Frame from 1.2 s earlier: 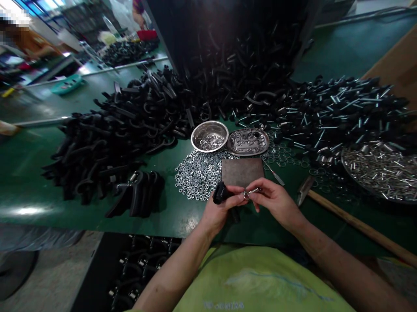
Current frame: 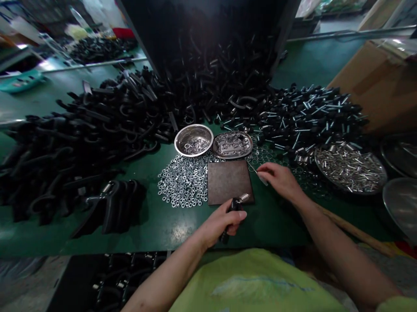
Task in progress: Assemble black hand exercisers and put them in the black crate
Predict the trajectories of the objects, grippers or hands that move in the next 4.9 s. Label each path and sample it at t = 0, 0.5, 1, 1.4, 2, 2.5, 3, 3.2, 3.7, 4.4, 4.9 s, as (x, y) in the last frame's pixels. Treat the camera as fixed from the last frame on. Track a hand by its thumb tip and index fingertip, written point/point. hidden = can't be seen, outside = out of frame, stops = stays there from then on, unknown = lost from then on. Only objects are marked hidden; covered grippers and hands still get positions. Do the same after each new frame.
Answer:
black exerciser handle: (231, 212) (229, 203) (232, 200) (225, 203) (228, 202) (223, 198) (221, 186) (225, 190) stops
metal spring: (244, 198) (235, 182) (232, 182) (230, 182) (222, 179) (220, 178) (225, 175) (228, 177) stops
left hand: (246, 214)/(240, 214) (228, 180)/(240, 196) unknown
right hand: (257, 176)/(255, 176) (246, 181)/(246, 184) (240, 190)/(235, 194) (276, 147)/(268, 146) (235, 192)/(229, 188) (235, 192)/(231, 187) (225, 180)/(227, 189) (211, 156)/(212, 159) (195, 143)/(193, 142) (222, 178)/(225, 182) (226, 161)/(224, 162)

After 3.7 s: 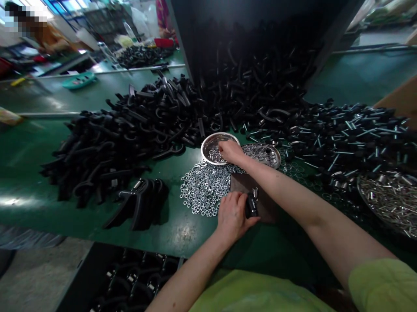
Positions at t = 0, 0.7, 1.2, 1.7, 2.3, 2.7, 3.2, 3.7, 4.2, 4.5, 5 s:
black exerciser handle: (251, 205) (251, 207) (252, 208) (254, 209) (246, 214) (249, 215) (256, 212) (256, 209) stops
wooden-handled hammer: (373, 257) (373, 257) (373, 257) (373, 257) (373, 257) (373, 257) (373, 257) (375, 257) (323, 247) (319, 244) (357, 250)
adjusting screw with black knob: (254, 209) (254, 209) hidden hidden (244, 198) (248, 199) (254, 205) (260, 210) stops
left hand: (258, 219)/(248, 198) (257, 218)/(248, 200) (258, 218)/(251, 194) (257, 219)/(255, 195) (236, 192)/(247, 197) (242, 195)/(252, 200) (266, 224)/(259, 198) (265, 220)/(253, 203) stops
right hand: (222, 151)/(220, 150) (249, 193)/(251, 198) (253, 174)/(250, 175) (253, 159)/(251, 160) (260, 201)/(258, 200) (260, 202)/(261, 203) (265, 201)/(261, 200) (336, 236)/(342, 230) (293, 217)/(279, 205) (294, 218)/(284, 210) (322, 222)/(320, 207)

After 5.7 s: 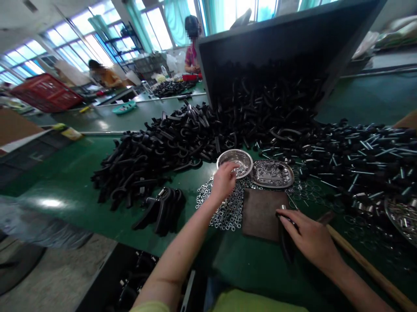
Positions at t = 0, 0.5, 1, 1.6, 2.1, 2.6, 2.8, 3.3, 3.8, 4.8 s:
black exerciser handle: (285, 236) (284, 244) (278, 252) (276, 256) (272, 259) (277, 259) (275, 257) (271, 245) stops
black hooked exerciser handle: hidden (205, 148) (252, 218) (254, 224) (253, 231) (260, 240) (260, 238) (252, 231) (252, 231) (250, 236)
metal spring: (283, 209) (281, 212) (272, 210) (271, 216) (270, 221) (275, 233) (273, 231) (266, 215) stops
left hand: (236, 175)/(241, 169) (214, 149)/(213, 151) (286, 243)/(267, 222) (282, 241)/(262, 206) (279, 252)/(259, 210) (282, 261)/(269, 219) (281, 259)/(270, 218) (234, 173)/(235, 173) (231, 170)/(230, 168) (261, 218)/(258, 220)
right hand: (284, 218)/(277, 213) (283, 223)/(278, 219) (284, 227)/(276, 226) (288, 230)/(284, 229) (266, 227)/(267, 231) (272, 234)/(272, 236) (271, 231)/(270, 232) (254, 178)/(253, 179) (232, 170)/(233, 165) (264, 203)/(265, 207)

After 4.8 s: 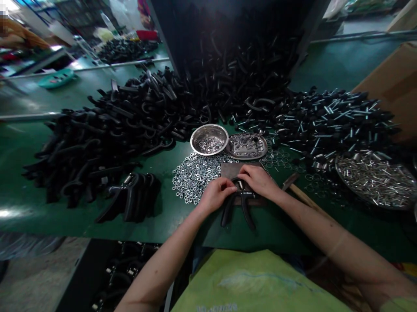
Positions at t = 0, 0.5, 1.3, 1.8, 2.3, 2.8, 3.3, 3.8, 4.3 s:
black exerciser handle: (246, 208) (246, 208) (247, 210) (245, 206) (231, 198) (232, 199) (232, 199) (232, 199) (238, 194)
black hooked exerciser handle: (227, 205) (229, 202) (232, 194) (230, 193) (248, 197) (249, 201) stops
wooden-handled hammer: (319, 211) (319, 211) (299, 214) (322, 232) hidden hidden hidden (317, 207) (317, 207)
adjusting screw with black knob: (251, 195) (253, 195) (253, 197) (251, 194) (228, 185) (228, 186) (228, 186) hidden hidden
left hand: (236, 188)/(234, 190) (237, 191)/(237, 193) (235, 202)/(240, 193) (233, 199)/(236, 188) (254, 214)/(248, 198) (237, 158)/(238, 158) (236, 151)/(238, 148) (234, 179)/(231, 181) (245, 190)/(243, 190)
right hand: (239, 174)/(240, 177) (269, 185)/(265, 179) (274, 198)/(262, 186) (299, 216)/(291, 199) (273, 173)/(269, 173) (251, 151)/(249, 150) (253, 160)/(251, 160) (245, 175)/(245, 177) (247, 176)/(245, 175)

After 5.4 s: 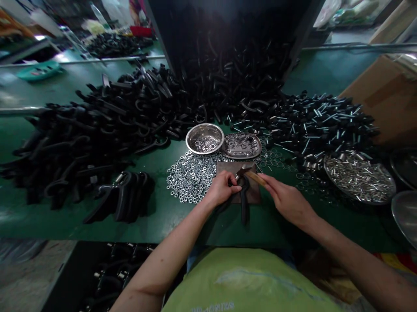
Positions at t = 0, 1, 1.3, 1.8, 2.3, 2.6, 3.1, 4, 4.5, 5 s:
black exerciser handle: (235, 188) (231, 190) (229, 190) (92, 189) (96, 194) stops
black hooked exerciser handle: (244, 200) (244, 200) (243, 199) (113, 186) (115, 191) stops
wooden-handled hammer: (290, 203) (297, 216) (289, 208) (303, 200) (315, 194) stops
adjusting screw with black knob: hidden (225, 182) (223, 183) (90, 181) (98, 182) stops
black exerciser handle: hidden hidden hidden hidden hidden hidden hidden (190, 174) (204, 165) (204, 183)
left hand: (239, 187)/(235, 185) (231, 197)/(229, 195) (232, 197)/(228, 195) (106, 190)/(102, 188) (167, 153)/(166, 149) (212, 121)/(212, 118) unknown
right hand: (269, 187)/(259, 174) (271, 200)/(261, 186) (270, 195)/(261, 182) unknown

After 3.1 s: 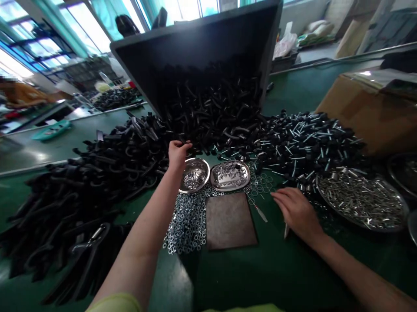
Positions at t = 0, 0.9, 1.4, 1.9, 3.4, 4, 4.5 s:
black exerciser handle: hidden (176, 222) (192, 207) (184, 238) (224, 259) (232, 264) (218, 255)
metal spring: hidden hidden hidden (238, 165) (235, 239) (243, 244) (225, 223)
right hand: (277, 200)/(270, 195) (253, 158)/(253, 155) (240, 160)/(242, 158) (235, 166)/(235, 158) (231, 240)/(234, 234) (242, 217)/(241, 220) (242, 214)/(243, 217)

